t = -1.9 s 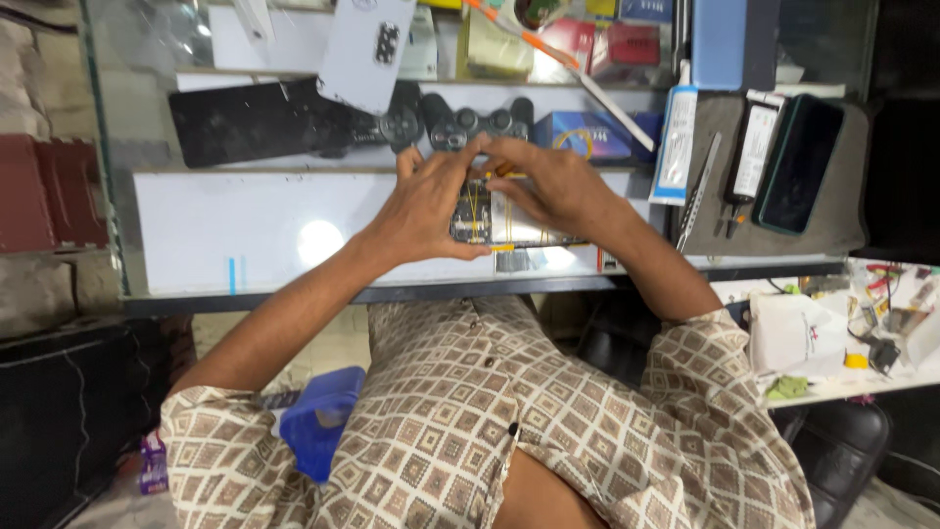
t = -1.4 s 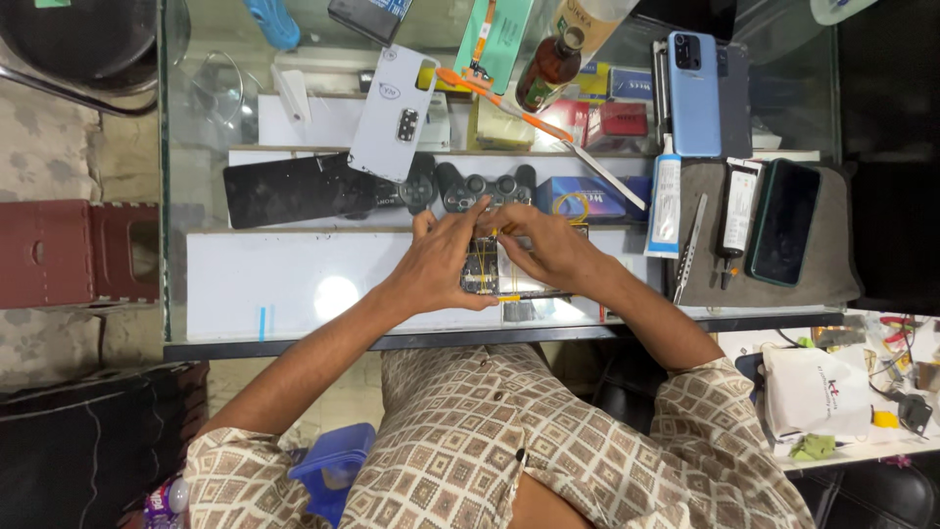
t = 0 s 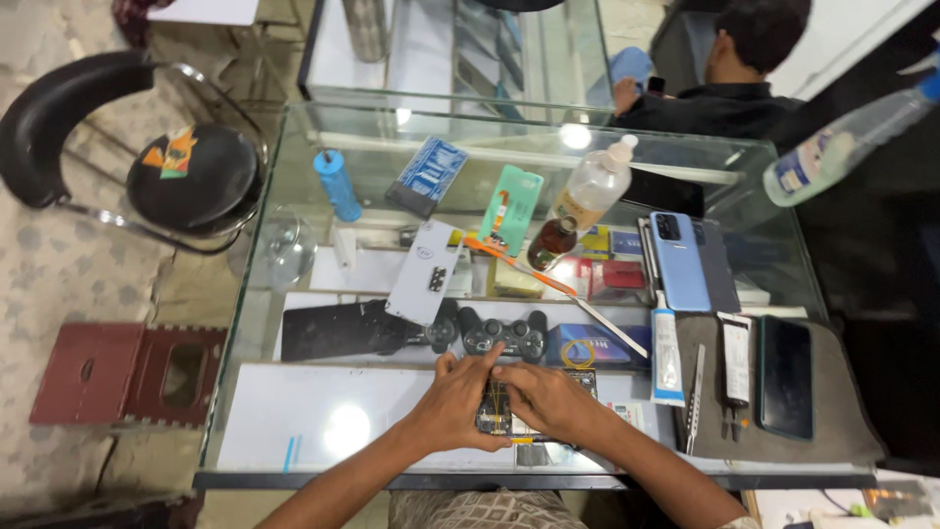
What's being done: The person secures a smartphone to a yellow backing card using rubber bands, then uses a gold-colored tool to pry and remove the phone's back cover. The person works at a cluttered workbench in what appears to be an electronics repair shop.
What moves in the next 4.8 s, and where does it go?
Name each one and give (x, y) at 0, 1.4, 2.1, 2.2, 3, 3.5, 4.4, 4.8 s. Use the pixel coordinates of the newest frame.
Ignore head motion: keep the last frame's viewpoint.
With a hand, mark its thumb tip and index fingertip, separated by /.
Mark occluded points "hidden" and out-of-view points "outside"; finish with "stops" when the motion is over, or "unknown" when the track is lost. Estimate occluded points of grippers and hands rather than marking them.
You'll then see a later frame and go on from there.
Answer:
gold precision screwdriver: hidden hidden (595, 346) (595, 346) (584, 345) (576, 350) stops
left hand: (505, 448)/(496, 344) (509, 457)/(495, 349) (480, 345)/(481, 323) (476, 335)/(480, 320) (504, 334)/(507, 337) (518, 352)/(517, 350) stops
right hand: (505, 390)/(496, 365) (511, 396)/(507, 376) (570, 349)/(607, 322) (569, 349)/(607, 320) (558, 350)/(598, 319) (553, 356)/(585, 340) (549, 349)/(581, 330) (545, 354)/(580, 328)

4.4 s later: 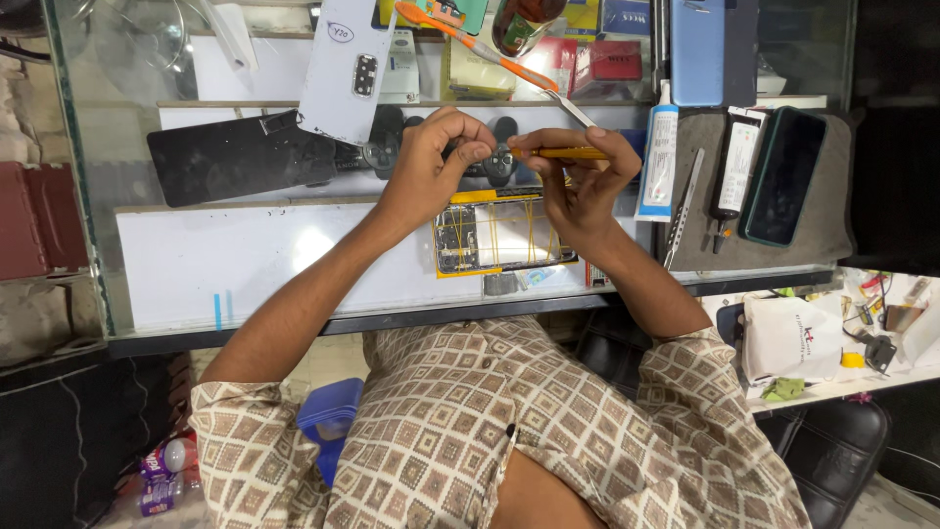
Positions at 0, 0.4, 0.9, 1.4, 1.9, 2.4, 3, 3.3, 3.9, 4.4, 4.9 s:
gold precision screwdriver: (566, 153) (563, 151) (553, 149) (546, 154) (521, 179) (511, 182) (496, 191) (492, 194) (486, 196) (482, 193) (494, 208)
left hand: (487, 146)/(488, 143) (485, 149)/(487, 147) (481, 149)/(483, 150) (488, 159)/(488, 156) (477, 188)/(482, 185) (465, 199)/(462, 194) (461, 205)/(464, 195) (458, 210)/(462, 198) (451, 210)/(454, 194) (438, 187)/(453, 176) (435, 140)/(440, 132)
right hand: (531, 146)/(580, 125) (524, 151)/(579, 122) (520, 152)/(569, 115) (528, 156)/(559, 125) (509, 180)/(534, 155) (494, 197)/(522, 153) (489, 204)/(500, 166) (487, 205)/(497, 169) (480, 206)/(489, 171) (469, 203)/(477, 178) (478, 221)/(498, 195)

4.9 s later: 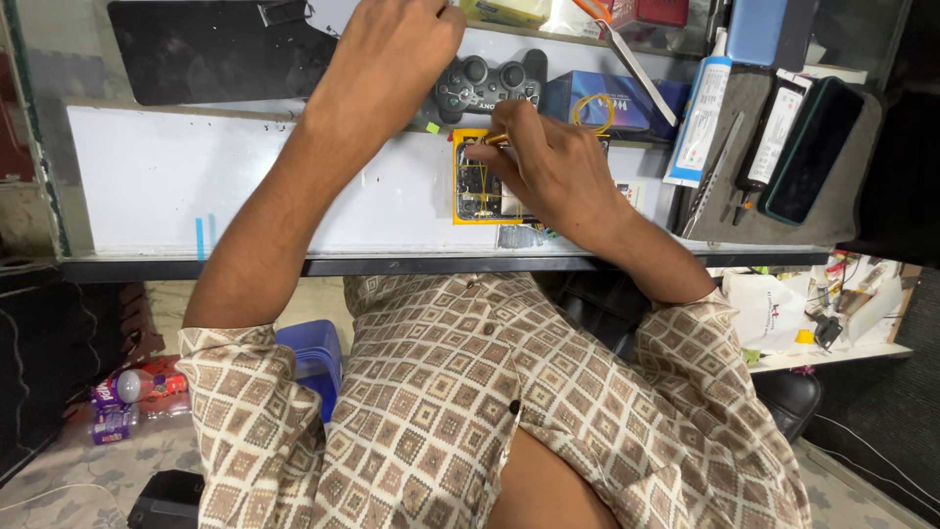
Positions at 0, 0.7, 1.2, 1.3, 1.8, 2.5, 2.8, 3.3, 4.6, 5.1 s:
gold precision screwdriver: (495, 138) (494, 126) (493, 117) (488, 126) (489, 118) (524, 114) (540, 113) (632, 85) (647, 97) (630, 96)
left hand: (428, 47)/(434, 36) (423, 41)/(432, 28) (419, 38)/(435, 19) (416, 38)/(434, 19) (419, 28)/(431, 15) (407, 33)/(421, 18) (413, 36)/(421, 26) (440, 65)/(441, 61) outside (509, 45)/(507, 35)
right hand: (475, 152)/(501, 123) (482, 145)/(482, 126) (471, 134)/(496, 96) (476, 142)/(491, 112) (472, 130)/(480, 83) (454, 148)/(467, 118) (500, 124)/(567, 66) (585, 79)/(705, 40) (609, 84)/(734, 63) (594, 88)/(698, 95)

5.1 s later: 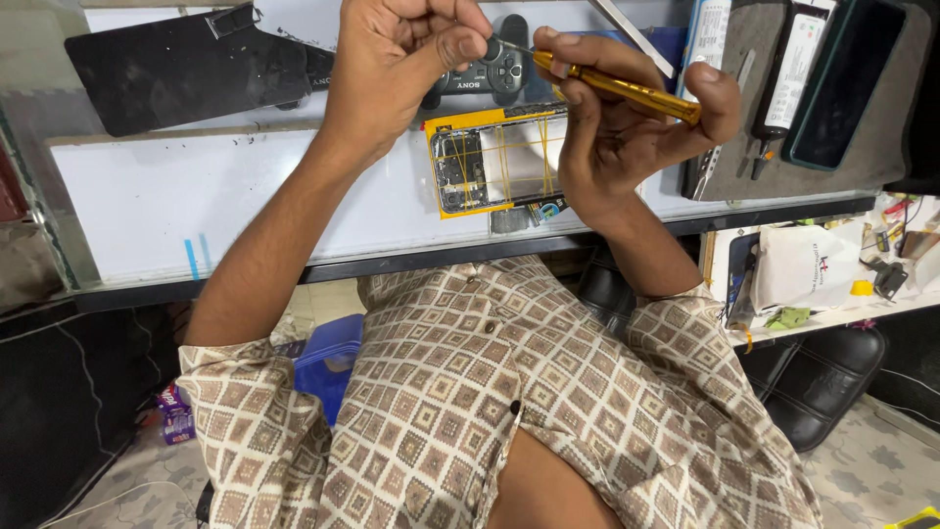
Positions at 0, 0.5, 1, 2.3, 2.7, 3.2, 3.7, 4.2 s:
opened smartphone with rubber bands and yellow card: (513, 162) (513, 162) (513, 162) (513, 162) (513, 162) (513, 162) (513, 162) (532, 161)
gold precision screwdriver: (609, 84) (599, 84) (604, 77) hidden hidden hidden hidden (491, 177)
left hand: (485, 40)/(484, 28) (494, 45)/(492, 41) (496, 54)/(492, 52) (446, 198)/(450, 188) (442, 207)/(456, 187) (450, 204)/(446, 202) (455, 208)/(456, 189) (482, 235)/(458, 125)
right hand: (575, 77)/(678, 79) (573, 84)/(660, 82) (567, 63)/(667, 43) (491, 163)/(463, 139) (491, 180)/(459, 152) (499, 197)/(462, 174) (501, 191)/(464, 167) (481, 199)/(495, 170)

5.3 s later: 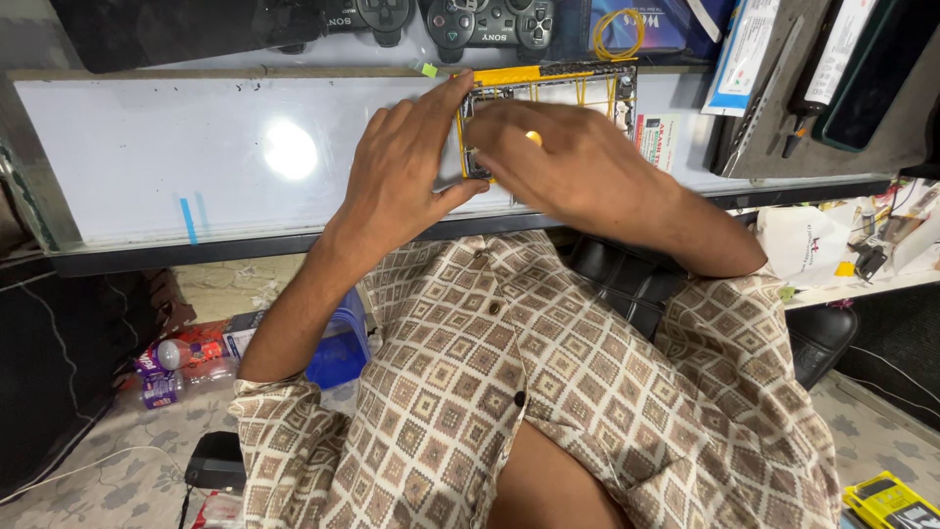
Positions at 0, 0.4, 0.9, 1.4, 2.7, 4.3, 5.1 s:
opened smartphone with rubber bands and yellow card: (548, 118) (554, 118) (551, 118) (548, 116) (542, 113) (634, 92) (654, 90)
gold precision screwdriver: (526, 141) (519, 157) (502, 134) hidden (490, 133) (741, 51) (738, 55)
left hand: (485, 192)/(463, 69) (486, 194)/(470, 78) (485, 191)/(465, 73) (483, 192)/(460, 71) (477, 188)/(453, 66) (468, 153)/outside outside
right hand: (486, 166)/(488, 138) (501, 185)/(487, 158) (490, 148)/(511, 109) (498, 176)/(479, 147) (478, 158)/(495, 117) (655, 46)/outside (655, 44)/outside

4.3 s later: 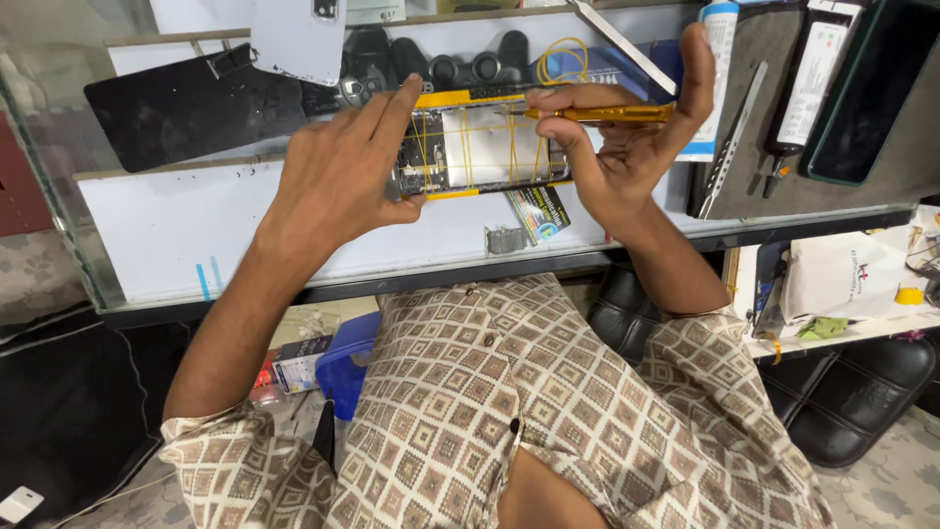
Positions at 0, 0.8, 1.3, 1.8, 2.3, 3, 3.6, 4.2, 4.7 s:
opened smartphone with rubber bands and yellow card: (482, 144) (485, 140) (485, 140) (485, 140) (485, 140) (485, 140) (485, 140) (457, 145) (450, 145)
gold precision screwdriver: (602, 113) (605, 117) (610, 104) (628, 90) (620, 107) (609, 110) (558, 83) (550, 73) (548, 72)
left hand: (413, 209)/(406, 77) (397, 22)/(385, 13) unknown
right hand: (547, 114)/(692, 42) (549, 113)/(691, 49) (557, 97)/(703, 45) (587, 75)/(745, 60) (587, 99)/(683, 93) (570, 108)/(667, 78) (542, 90)/(579, 44) (535, 76)/(555, 38) (538, 75)/(557, 46)

